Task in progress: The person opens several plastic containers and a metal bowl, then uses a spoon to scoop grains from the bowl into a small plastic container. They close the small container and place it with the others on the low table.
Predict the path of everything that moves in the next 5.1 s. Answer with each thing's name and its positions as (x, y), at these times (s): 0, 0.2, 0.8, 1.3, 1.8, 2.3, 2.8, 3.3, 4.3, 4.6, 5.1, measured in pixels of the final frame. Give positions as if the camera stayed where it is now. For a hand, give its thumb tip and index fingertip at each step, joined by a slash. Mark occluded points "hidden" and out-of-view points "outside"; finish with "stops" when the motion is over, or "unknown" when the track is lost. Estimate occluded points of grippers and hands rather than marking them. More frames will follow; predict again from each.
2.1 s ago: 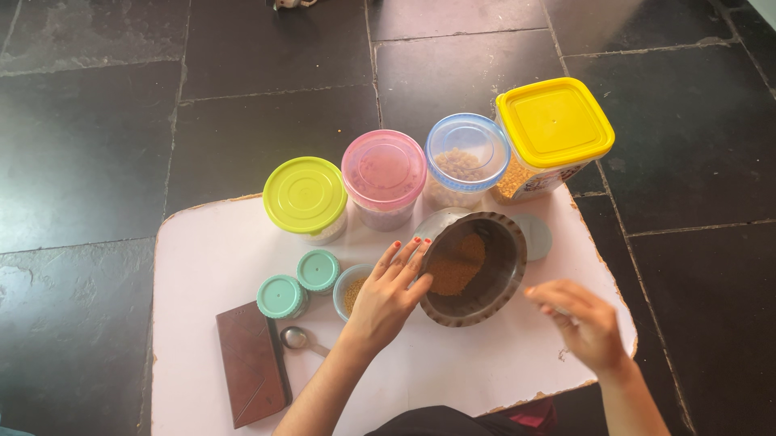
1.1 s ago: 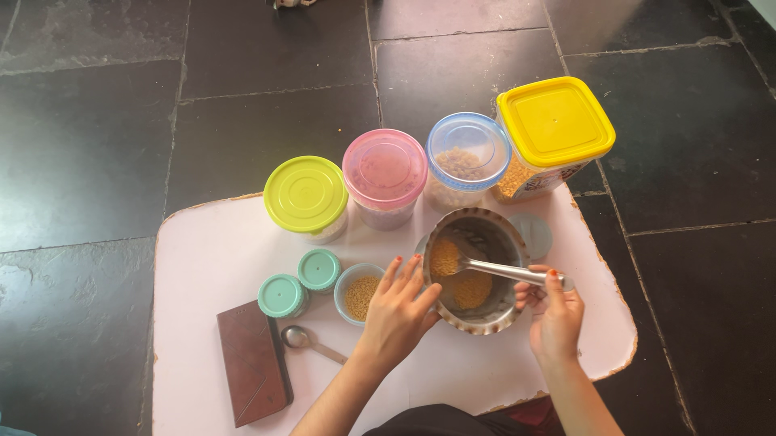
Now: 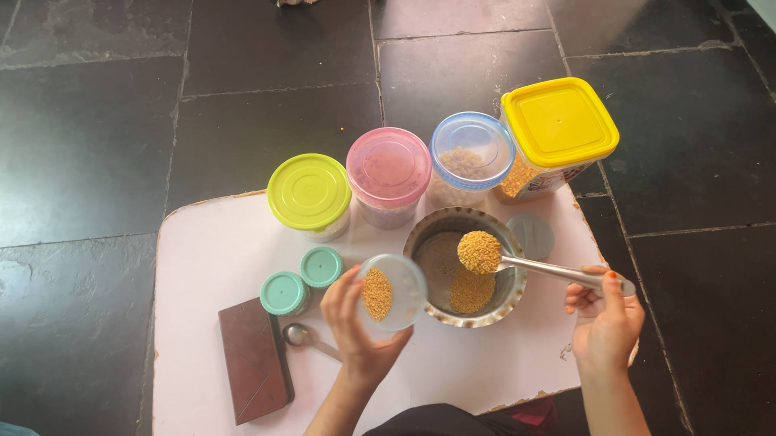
steel pot with fluted rim: (464, 266) (464, 266) (464, 266) (464, 266) (464, 266) (480, 263) (474, 267) (470, 261) (458, 267) stops
long steel serving spoon: (537, 266) (546, 259) (472, 282) (523, 268) (509, 264) (510, 272) (535, 260) (503, 290) (512, 275) (516, 274) (500, 275)
small translucent plastic container: (389, 292) (415, 268) (420, 258) (357, 295) (361, 296) (361, 296) (361, 296) (361, 296) (361, 296) (362, 302) (397, 281)
left hand: (406, 315)/(359, 282) (424, 299)/(405, 250) (435, 284)/(389, 235) (383, 318)/(325, 278) (426, 330)/(400, 265) (433, 300)/(435, 279) (427, 293)/(428, 284) (437, 302)/(439, 294) (399, 323)/(340, 272) (395, 316)/(325, 285) (432, 299)/(357, 261)
right hand: (613, 275)/(590, 271) (628, 265)/(604, 262) (542, 348)/(535, 325) (592, 296)/(576, 280) (541, 291)/(538, 276) (532, 303)/(524, 288) (553, 282)/(548, 270) (546, 290)/(529, 289) (583, 287)/(564, 282) (591, 286)/(572, 281) (601, 294)/(578, 283)

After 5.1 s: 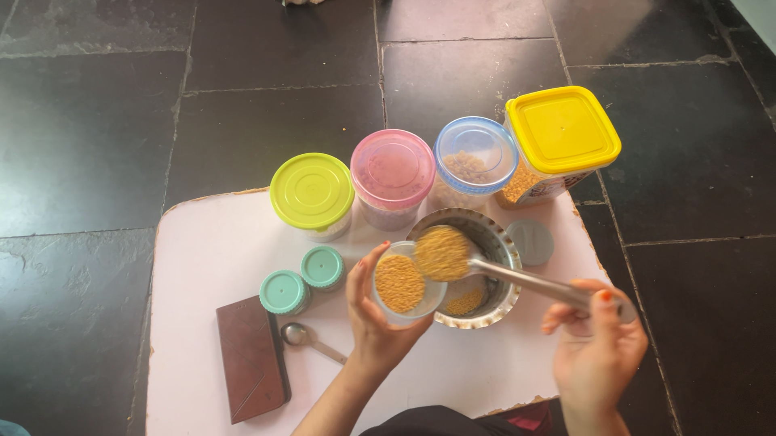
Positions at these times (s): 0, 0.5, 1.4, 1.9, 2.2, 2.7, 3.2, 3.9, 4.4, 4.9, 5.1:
steel pot with fluted rim: (466, 269) (466, 269) (464, 268) (466, 256) (412, 252) (379, 271) (394, 328) (430, 335) (473, 277) (457, 281) (457, 281)
long steel serving spoon: (515, 276) (539, 277) (589, 291) (487, 368) stops
small translucent plastic container: (405, 281) (373, 289) (384, 320) (384, 320) (384, 320) (384, 320) hidden hidden (383, 310) (374, 306) (387, 300)
left hand: (437, 300)/(364, 260) (409, 305)/(330, 270) (400, 259)/(384, 261) (408, 255)/(403, 248) (349, 269)/(343, 238) (312, 314)/(303, 321) (329, 345)/(323, 340) (390, 357)/(338, 306) (406, 332)/(360, 290) (406, 330)/(341, 281) (417, 323)/(351, 276)
right hand: (605, 299)/(582, 287) (621, 340)/(605, 314) (653, 320)/(636, 313) (563, 300)/(550, 296) (469, 279)/(488, 267) (440, 295)/(440, 287) (447, 328)/(451, 306) (462, 313)/(465, 303) (508, 311)/(508, 313) (525, 263)/(549, 242) (507, 252)/(540, 219)

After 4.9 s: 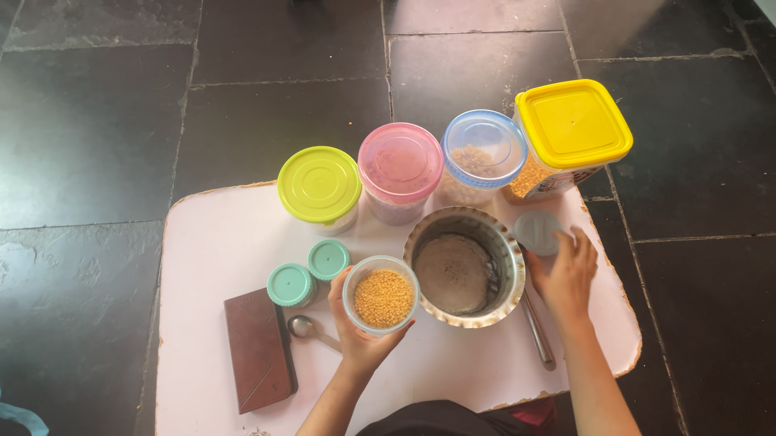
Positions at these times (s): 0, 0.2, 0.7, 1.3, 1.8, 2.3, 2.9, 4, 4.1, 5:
small translucent plastic container: (381, 296) (393, 290) (389, 281) (400, 287) (375, 289) (370, 283) (356, 294) (322, 297) (318, 294) (309, 283)
pale blue screw lid: (538, 231) (533, 230) (532, 234) (524, 243) (371, 286) (357, 279) (348, 290) (312, 292) (308, 289) (297, 268)
left hand: (412, 321)/(347, 270) (423, 313)/(358, 265) (419, 314)/(361, 255) (428, 315)/(376, 258) (409, 309)/(363, 248) (399, 307)/(353, 248) (387, 302)/(344, 251) (349, 292)/(295, 265) (338, 283)/(291, 266) (337, 274)/(275, 258)
right hand: (531, 257)/(557, 235) (514, 245)/(547, 213) (524, 252)/(533, 213) (516, 273)/(530, 211) (365, 320)/(342, 264) (385, 328)/(330, 278) (344, 310)/(330, 269) (314, 339)/(284, 280) (307, 323)/(288, 271) (282, 302)/(285, 239)

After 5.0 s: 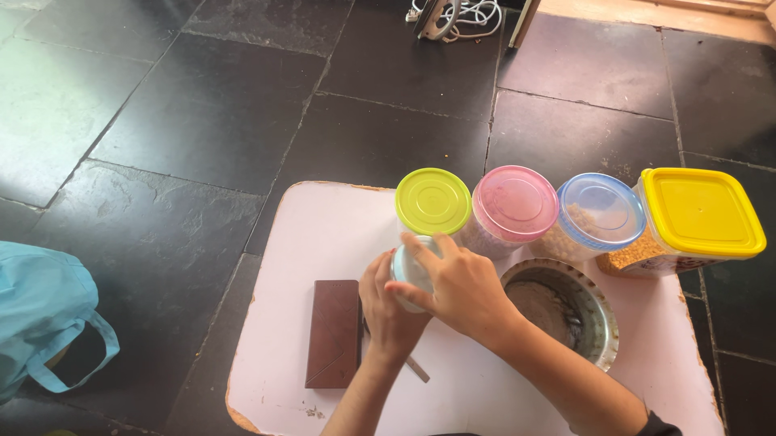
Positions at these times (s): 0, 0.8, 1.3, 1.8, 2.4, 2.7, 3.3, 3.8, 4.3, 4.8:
small translucent plastic container: (412, 282) (405, 280) (337, 206) (349, 217) (359, 216) stops
pale blue screw lid: (418, 265) (414, 260) (336, 187) (348, 203) (359, 203) stops
small glass jar: (424, 280) (424, 280) (424, 280) (424, 280) (424, 280) (424, 280) (424, 280) (424, 280) (424, 280) (498, 324)
teal jar lid: (425, 273) (425, 273) (425, 273) (425, 273) (425, 273) (425, 273) (425, 273) (425, 273) (425, 273) (522, 315)
left hand: (432, 282)/(390, 251) (427, 302)/(398, 249) (365, 216)/(327, 196) (356, 244)/(337, 206) (249, 319)/(239, 316) (243, 311)/(237, 315) (241, 323)/(236, 321) (372, 311)/(359, 283) (453, 312)/(442, 264) (527, 360)/(503, 279)
right hand: (392, 292)/(403, 237) (405, 286)/(388, 250) (423, 277)/(430, 233) (671, 306)/(669, 299) (700, 353)/(695, 348) (691, 358)/(700, 357) (689, 355)/(694, 353) (638, 341)/(636, 309) (560, 322)/(569, 300) (510, 348)/(535, 293)

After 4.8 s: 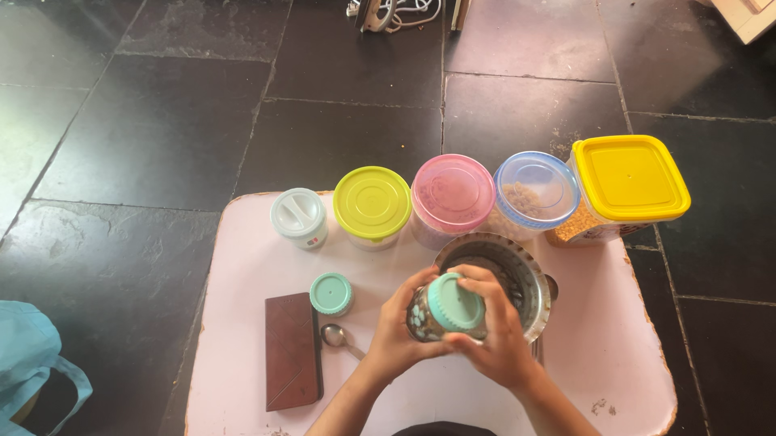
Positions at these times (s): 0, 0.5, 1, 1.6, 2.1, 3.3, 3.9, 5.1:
small glass jar: (433, 314) (442, 320) (439, 304) (456, 301) (474, 277) (485, 275) (396, 272) (405, 296)
teal jar lid: (456, 302) (464, 309) (462, 293) (552, 258) (596, 313) (581, 304) stops
left hand: (463, 346)/(436, 268) (469, 350)/(462, 300) (466, 334)/(443, 274) (469, 336)/(458, 275) (458, 283)/(479, 262) (501, 304)/(495, 231) (371, 267)/(376, 255) (424, 316)/(380, 270)
right hand: (441, 337)/(460, 279) (453, 318)/(445, 285) (460, 325)/(463, 267) (545, 301)/(546, 253) (579, 325)/(592, 291) (543, 308)/(550, 243) (497, 278)/(494, 265) (488, 294)/(486, 296)

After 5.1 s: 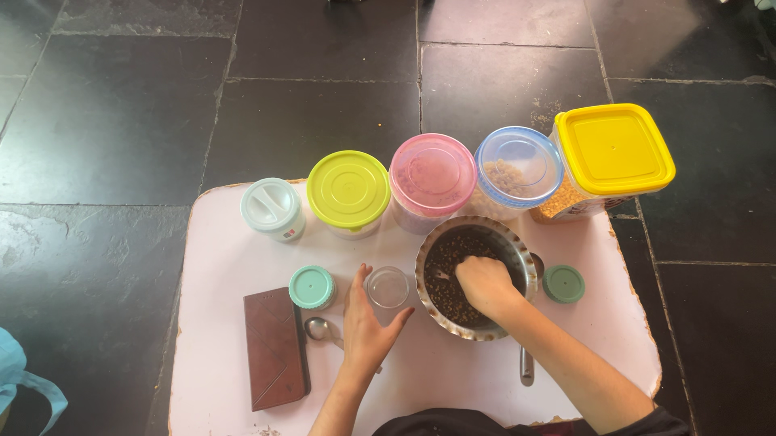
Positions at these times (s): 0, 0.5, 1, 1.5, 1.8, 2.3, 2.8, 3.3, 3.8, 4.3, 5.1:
tiny steel spoon: (444, 275) (463, 272) (448, 241) (435, 170) stops
phone in brown flip case: (276, 348) (276, 348) (276, 348) (276, 348) (276, 348) (279, 342) (246, 355) (243, 357) (243, 357) (249, 354) (252, 350)
left hand: (410, 309)/(362, 266) (421, 302)/(399, 266) (444, 261)/(442, 253) (432, 170)/(428, 166) (381, 238)/(376, 215) (306, 370)/(256, 335) (200, 386)/(161, 362) (284, 333)/(242, 304) (261, 342)/(217, 320) (218, 346)/(181, 337) (207, 344)/(174, 342)
right hand: (474, 281)/(472, 283) (483, 268)/(483, 261) (515, 280)/(509, 281) (476, 278)/(483, 284) (486, 281)/(485, 283) (483, 268)/(487, 276) (486, 258)/(488, 276) (487, 258)/(490, 274) (489, 257)/(492, 274) (490, 259)/(493, 276) (492, 264)/(495, 275)

